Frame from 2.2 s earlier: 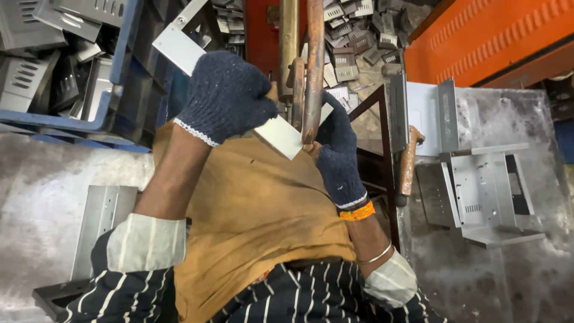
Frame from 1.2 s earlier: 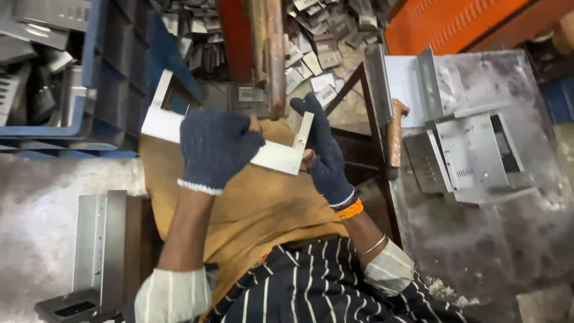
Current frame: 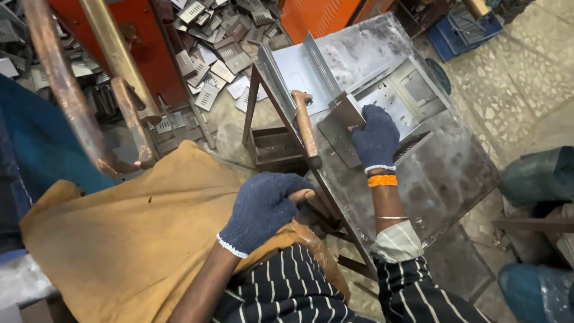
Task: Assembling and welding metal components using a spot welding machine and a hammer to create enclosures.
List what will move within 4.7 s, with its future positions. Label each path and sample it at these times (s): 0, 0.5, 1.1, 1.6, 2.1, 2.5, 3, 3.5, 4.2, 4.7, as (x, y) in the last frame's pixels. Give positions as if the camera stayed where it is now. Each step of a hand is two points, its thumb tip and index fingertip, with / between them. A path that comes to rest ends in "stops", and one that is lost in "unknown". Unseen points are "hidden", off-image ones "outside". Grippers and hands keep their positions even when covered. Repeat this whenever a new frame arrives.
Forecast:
grey sheet-metal enclosure with louvered end: (381, 108) (375, 121) stops
grey perforated sheet-metal enclosure body: outside outside outside outside outside outside (69, 183) (35, 166) (238, 72) (187, 117)
louvered metal end panel: hidden hidden hidden hidden hidden hidden hidden outside (120, 215) (127, 193)
left hand: (311, 194)/(305, 193) (321, 193)/(327, 179) (324, 203)/(328, 191) (224, 183)/(229, 183) outside outside outside outside (84, 209)/(107, 189) (103, 196)/(146, 181)
right hand: (350, 126)/(364, 116) (364, 177)/(376, 169) (356, 169)/(365, 175) (244, 170)/(246, 173) (54, 288)/(22, 289) outside (89, 226)/(120, 203) (64, 227)/(95, 204) (248, 91)/(244, 81) (176, 169)/(185, 142)

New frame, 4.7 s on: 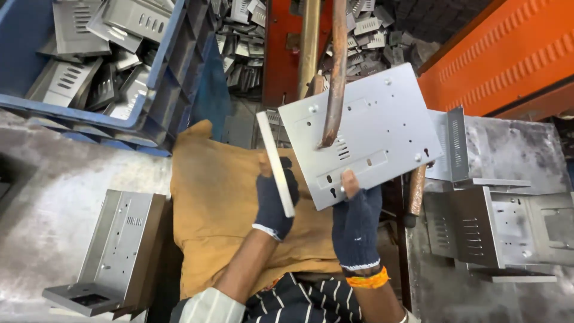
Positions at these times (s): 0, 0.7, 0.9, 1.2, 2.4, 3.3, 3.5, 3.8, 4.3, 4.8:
grey perforated sheet-metal enclosure body: (361, 135) (362, 132) (363, 118) (365, 99) (369, 94) (377, 103) (378, 102) (377, 95) (365, 83) (355, 72)
louvered metal end panel: (275, 164) (292, 155) (290, 144) (291, 121) (296, 127) (342, 170) (344, 172) (345, 171) (361, 153) (355, 148)
left hand: (262, 157)/(290, 162) (283, 152)/(292, 143) (317, 180)/(278, 124) (318, 155)/(276, 102) (313, 138)/(281, 104) (300, 139)/(309, 125) (300, 141)/(307, 129) (298, 144)/(308, 134) (328, 154)/(315, 119) (325, 152)/(303, 113)
right hand: (352, 174)/(358, 154) (351, 174)/(358, 158) (352, 163)/(356, 145) (354, 138)/(354, 119) (361, 133)/(370, 112) (397, 131)/(395, 112) (398, 133)/(399, 110) (395, 130)/(398, 104) (400, 96)/(392, 74) (388, 92)/(378, 74)

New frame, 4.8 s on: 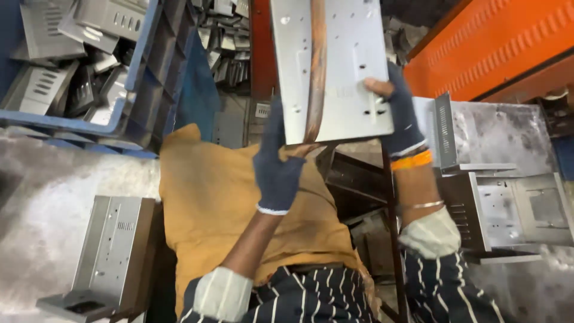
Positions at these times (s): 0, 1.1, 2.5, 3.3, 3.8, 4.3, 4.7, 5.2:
grey perforated sheet-metal enclosure body: (330, 65) (289, 74) (368, 132) (357, 174) (287, 208) (294, 202) (254, 165) (248, 111)
louvered metal end panel: (339, 142) (277, 153) (297, 141) (288, 174) (286, 199) (295, 194) (323, 181) (326, 145)
left hand: (309, 148)/(283, 109) (241, 153)/(234, 127) (305, 159)/(292, 96) (241, 159)/(267, 125) (252, 199)/(256, 201) (251, 190)/(253, 197) (285, 148)/(270, 161) (288, 120)/(278, 121)
right hand: (370, 83)/(358, 65) (326, 101)/(328, 81) (333, 121)/(347, 136) (334, 156)/(347, 173) (346, 182)/(334, 195) (351, 186)/(348, 182) (333, 185)/(342, 146) (316, 161)/(335, 106)

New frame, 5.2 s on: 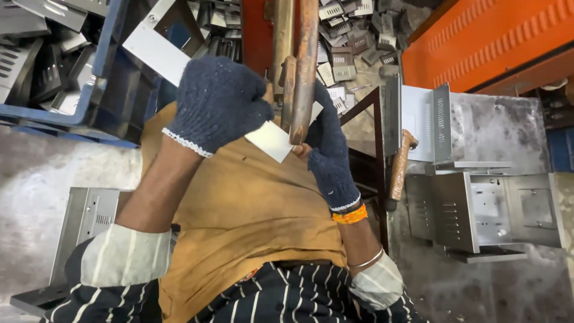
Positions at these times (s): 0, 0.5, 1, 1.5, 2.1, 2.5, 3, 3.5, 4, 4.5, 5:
grey perforated sheet-metal enclosure body: (215, 90) (221, 88) (234, 76) (241, 79) (223, 122) (231, 172) (243, 173) (238, 171) (238, 170) (248, 174) (331, 195)
louvered metal end panel: (303, 130) (300, 132) (308, 118) (311, 118) (309, 155) (312, 170) (317, 162) (314, 156) (309, 163) (321, 169) (406, 219)
hammer with brown handle: (399, 168) (399, 168) (399, 168) (399, 168) (399, 168) (403, 164) (411, 180) (365, 225) (339, 215) (415, 146) (402, 159)
left hand: (261, 101)/(251, 102) (269, 100)/(252, 100) (274, 88)/(264, 83) (285, 87)/(269, 85) (276, 132)/(258, 133) (280, 165)/(263, 173) (286, 152)/(270, 169) (282, 155)/(269, 168) (282, 152)/(271, 167) (289, 158)/(272, 175) (374, 195)/(353, 213)
right hand: (290, 148)/(315, 86) (290, 148)/(311, 97) (327, 108)/(324, 70) (341, 108)/(318, 81) (310, 170)/(325, 114) (397, 157)/(421, 144) (385, 184)/(394, 179) (367, 211)/(363, 203) (328, 221)/(333, 210) (407, 155)/(422, 137) (437, 192)/(423, 178)

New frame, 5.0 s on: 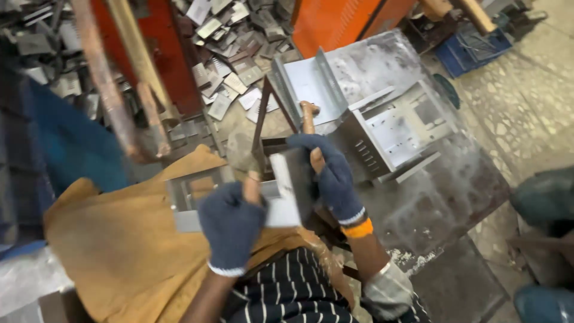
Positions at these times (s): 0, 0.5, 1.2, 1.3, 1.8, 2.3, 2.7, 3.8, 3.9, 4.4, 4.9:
grey perforated sheet-metal enclosure body: (240, 196) (412, 115) (405, 130) stops
louvered metal end panel: (300, 184) (452, 155) hidden hidden hidden hidden hidden hidden hidden hidden hidden
grey perforated sheet-metal enclosure body: outside outside outside outside outside outside (117, 185) (253, 81) (219, 101) (191, 129) (192, 128)
louvered metal end panel: hidden hidden hidden hidden hidden hidden hidden (134, 217) (151, 211) (162, 187) (150, 179)
left hand: (257, 178)/(253, 203) (367, 194)/(369, 174) (261, 176)/(265, 168) (202, 185)/(208, 182) outside outside outside (131, 207)/(146, 190) (158, 197)/(174, 185) (132, 184)/(166, 181) (126, 172)/(157, 159)
right hand: (315, 148)/(302, 142) (511, 103)/(498, 121) (291, 147)/(301, 152) (220, 190)/(237, 188) outside (70, 282)/(59, 258) (158, 208)/(167, 187) (267, 114)/(265, 97) (239, 125)/(235, 111) (205, 174)/(211, 157) (203, 175)/(206, 151)

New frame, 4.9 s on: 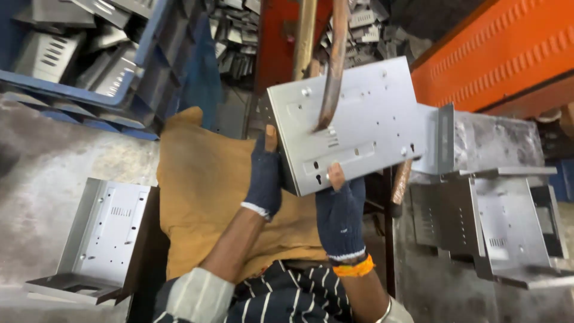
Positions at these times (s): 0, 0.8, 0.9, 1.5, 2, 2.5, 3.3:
grey perforated sheet-metal enclosure body: (343, 124) (375, 76) (376, 73) (379, 76) (357, 112) (363, 103) (372, 85)
louvered metal end panel: (276, 144) (301, 90) (302, 86) (302, 86) (303, 172) (324, 168) (338, 157)
left hand: (269, 129)/(285, 129) (320, 117)/(282, 67) (321, 113)/(283, 63) (318, 116)/(289, 62) (198, 66)/(215, 53) (290, 129)/(305, 106) (298, 128)/(306, 118)
right hand: (337, 171)/(342, 150) (359, 116)/(362, 98) (358, 113)/(364, 94) (354, 121)/(363, 102) (370, 159)/(366, 134) (385, 132)/(378, 122) (384, 117)/(387, 105)

